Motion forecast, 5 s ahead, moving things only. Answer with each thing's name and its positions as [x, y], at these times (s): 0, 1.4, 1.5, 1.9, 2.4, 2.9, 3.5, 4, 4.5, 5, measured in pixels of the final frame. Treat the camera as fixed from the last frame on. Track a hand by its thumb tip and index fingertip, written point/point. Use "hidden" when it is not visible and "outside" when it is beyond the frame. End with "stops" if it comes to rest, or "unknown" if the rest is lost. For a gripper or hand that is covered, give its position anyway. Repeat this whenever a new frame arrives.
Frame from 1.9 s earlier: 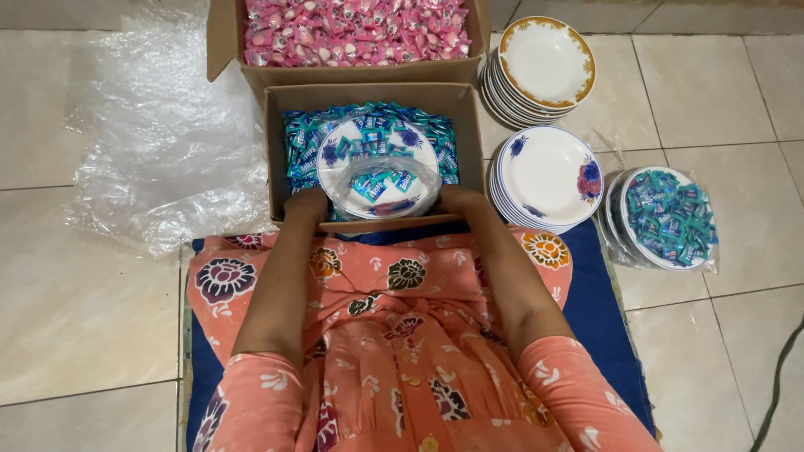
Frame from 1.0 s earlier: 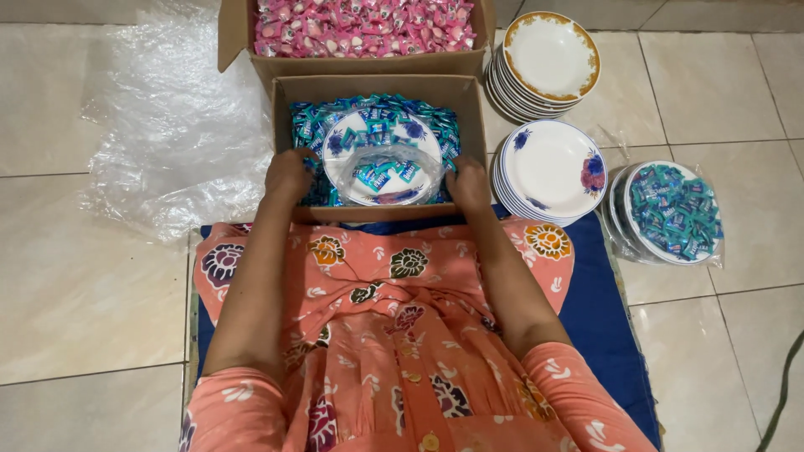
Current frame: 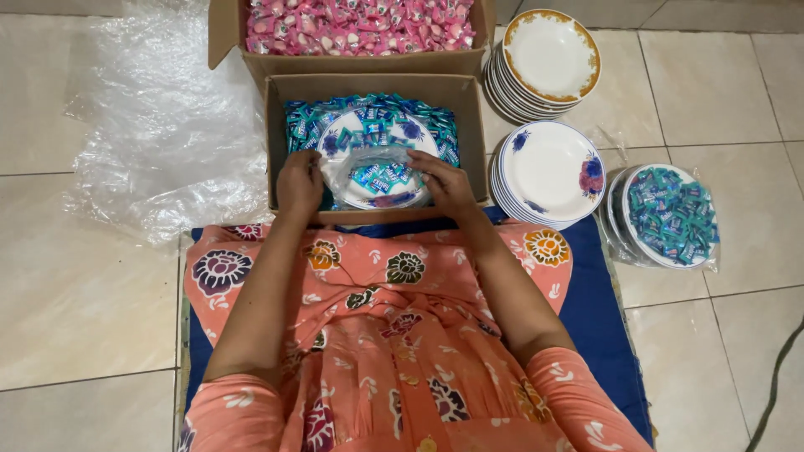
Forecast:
small bunch of teal wrapped candies: hidden hidden [303, 170] [294, 166] [378, 176] hidden hidden hidden hidden hidden
left hand: [314, 167]/[318, 158] [304, 181]/[308, 170] [298, 177]/[305, 168] [297, 171]/[298, 158] [370, 185]/[387, 167] [312, 178]/[312, 165] [322, 211]/[317, 211] [305, 181]/[317, 176] [306, 178]/[312, 164] [319, 180]/[331, 165]
right hand: [421, 173]/[405, 165] [448, 197]/[448, 201] [449, 198]/[451, 203] [443, 214]/[440, 203] [432, 196]/[432, 186] [428, 157]/[421, 150] [436, 204]/[438, 197] [452, 182]/[450, 180] [458, 173]/[459, 166] [455, 177]/[458, 166]

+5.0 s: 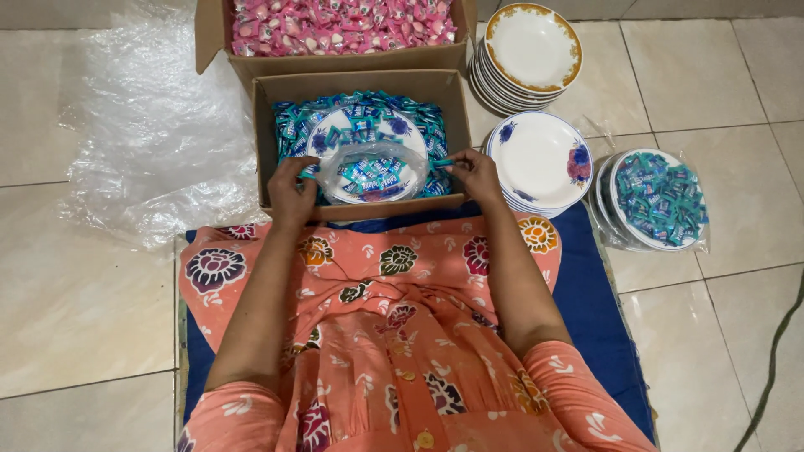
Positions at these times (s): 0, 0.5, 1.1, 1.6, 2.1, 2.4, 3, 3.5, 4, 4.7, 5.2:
white floral plate in a clear plastic bag: [367, 154] [367, 154] [372, 156] [401, 200] [381, 178] [360, 136] stops
small bunch of teal wrapped candies: [308, 175] [359, 174] hidden hidden hidden hidden hidden hidden hidden hidden hidden
small bunch of teal wrapped candies: [441, 163] [419, 170] hidden hidden hidden hidden hidden hidden hidden hidden hidden
small bunch of teal wrapped candies: hidden hidden hidden hidden hidden hidden hidden [297, 167] [301, 167] [306, 155] [377, 158]
small bunch of teal wrapped candies: hidden hidden hidden hidden hidden hidden hidden [438, 153] [437, 147] [417, 157] [419, 158]
left hand: [308, 177]/[319, 162] [352, 201]/[368, 175] [309, 163]/[314, 154] [364, 166]/[383, 148] [313, 171]/[316, 159] [318, 196]/[316, 196] [297, 183]/[298, 181] [300, 174]/[295, 165] [307, 179]/[308, 163] [308, 160]/[308, 153] [372, 170]/[376, 151]
right hand: [444, 170]/[446, 159] [420, 174]/[419, 164] [435, 150]/[427, 137] [406, 173]/[389, 157] [440, 162]/[431, 157] [431, 174]/[429, 170] [432, 168]/[439, 148] [431, 162]/[433, 143] [433, 150]/[435, 143] [417, 150]/[417, 149] [423, 153]/[414, 145]

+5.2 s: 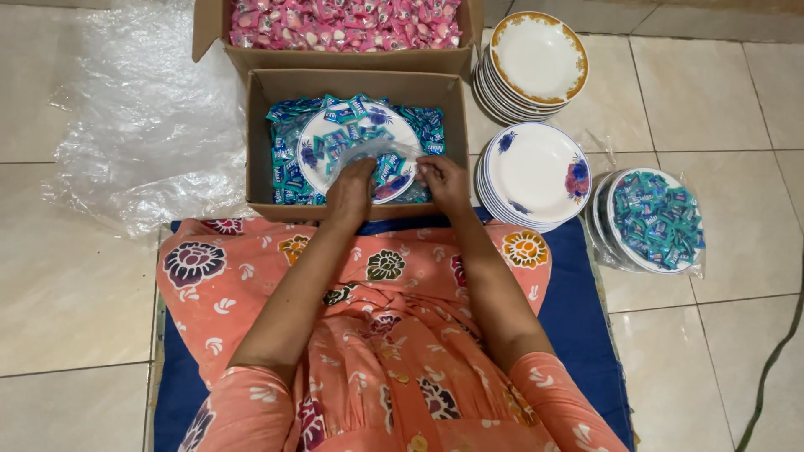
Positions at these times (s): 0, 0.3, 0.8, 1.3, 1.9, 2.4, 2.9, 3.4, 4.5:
small bunch of teal wrapped candies: hidden hidden hidden hidden [283, 168] [291, 171] [360, 173] hidden hidden
small bunch of teal wrapped candies: hidden hidden hidden [430, 182] [441, 158] [447, 152] [410, 169] hidden hidden
left hand: [370, 182]/[375, 163] [319, 167]/[321, 150] [309, 211]/[307, 204] [299, 193]/[298, 187] [279, 180]/[275, 161] [284, 176]/[278, 162] [356, 179]/[361, 167] [306, 195]/[301, 197] [294, 190]/[293, 186]
right hand: [423, 169]/[414, 161] [442, 170]/[440, 163] [418, 202]/[417, 200] [431, 186]/[423, 172] [443, 166]/[439, 149] [453, 161]/[452, 144] [414, 175]/[404, 164] [445, 162]/[445, 159] [447, 173]/[437, 155]

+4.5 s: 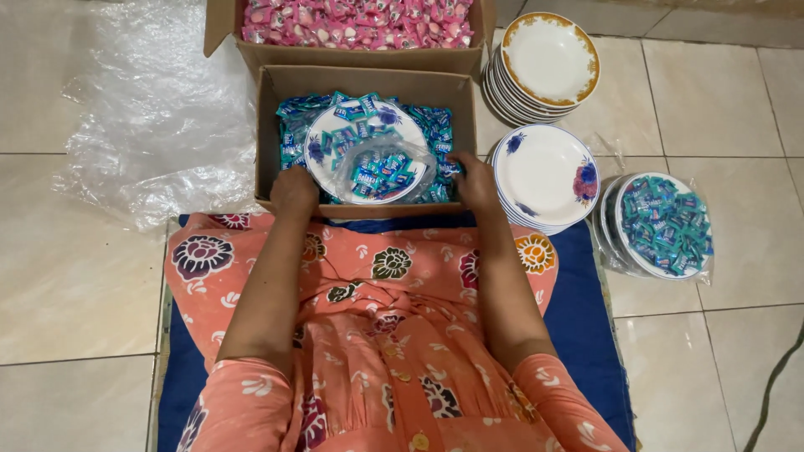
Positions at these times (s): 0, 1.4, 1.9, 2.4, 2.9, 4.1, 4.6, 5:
left hand: [302, 187]/[302, 183] [354, 179]/[355, 150] [327, 211]/[313, 213] [301, 186]/[300, 187] [284, 162]/[277, 150] [349, 176]/[355, 148] stops
right hand: [455, 174]/[446, 156] [408, 175]/[399, 162] [426, 202]/[419, 192] [437, 179]/[426, 170] [440, 162]/[434, 155] [362, 195]/[362, 179] [363, 188]/[357, 174] [375, 191]/[374, 189]

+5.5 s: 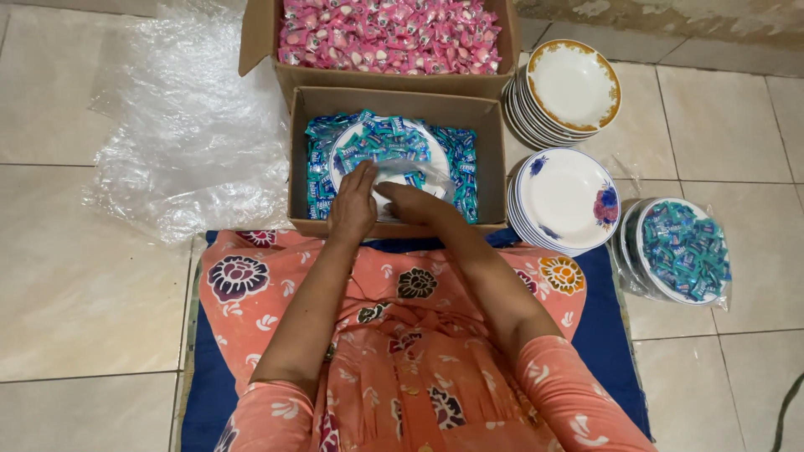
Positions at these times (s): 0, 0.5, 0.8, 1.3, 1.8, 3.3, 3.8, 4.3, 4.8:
left hand: [368, 195]/[377, 170] [320, 199]/[318, 195] [349, 231]/[335, 212] [313, 190]/[320, 189] [320, 173]/[314, 165] [336, 226]/[330, 220] [324, 203]/[323, 202] [320, 200]/[320, 204] [307, 198]/[311, 197]
right hand: [383, 206]/[371, 190] [461, 188]/[458, 180] [445, 221]/[443, 209] [454, 197]/[451, 185] [459, 183]/[467, 169] [446, 215]/[443, 202] [457, 192]/[452, 172] [461, 182]/[459, 171] [461, 177]/[470, 162]

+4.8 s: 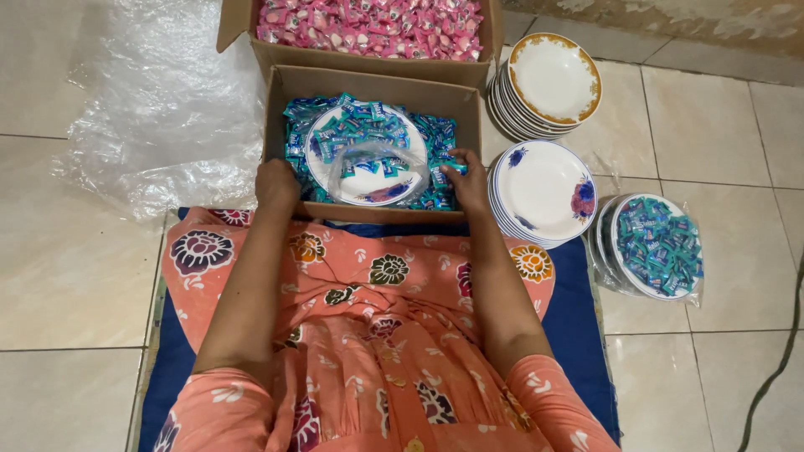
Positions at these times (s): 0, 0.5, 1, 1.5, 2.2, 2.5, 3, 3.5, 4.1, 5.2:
small bunch of teal wrapped candies: [455, 164] [437, 167] hidden hidden hidden hidden hidden hidden hidden hidden
small bunch of teal wrapped candies: hidden hidden hidden hidden [460, 163] [465, 157] [434, 170] hidden hidden hidden
left hand: [288, 180]/[292, 180] [359, 179]/[365, 165] [304, 184]/[302, 181] [313, 205]/[311, 197] [298, 179]/[300, 173] [293, 167]/[296, 151] [366, 181]/[365, 171] [304, 178]/[298, 174] [311, 200]/[309, 195] [337, 174]/[337, 153]
right hand: [442, 166]/[451, 151] [427, 166]/[432, 149] [443, 156]/[437, 150] [436, 192]/[427, 190] [453, 160]/[451, 165] [463, 161]/[470, 140] [422, 174]/[429, 167] [447, 163]/[444, 148] [429, 195]/[425, 193] [454, 166]/[449, 155]

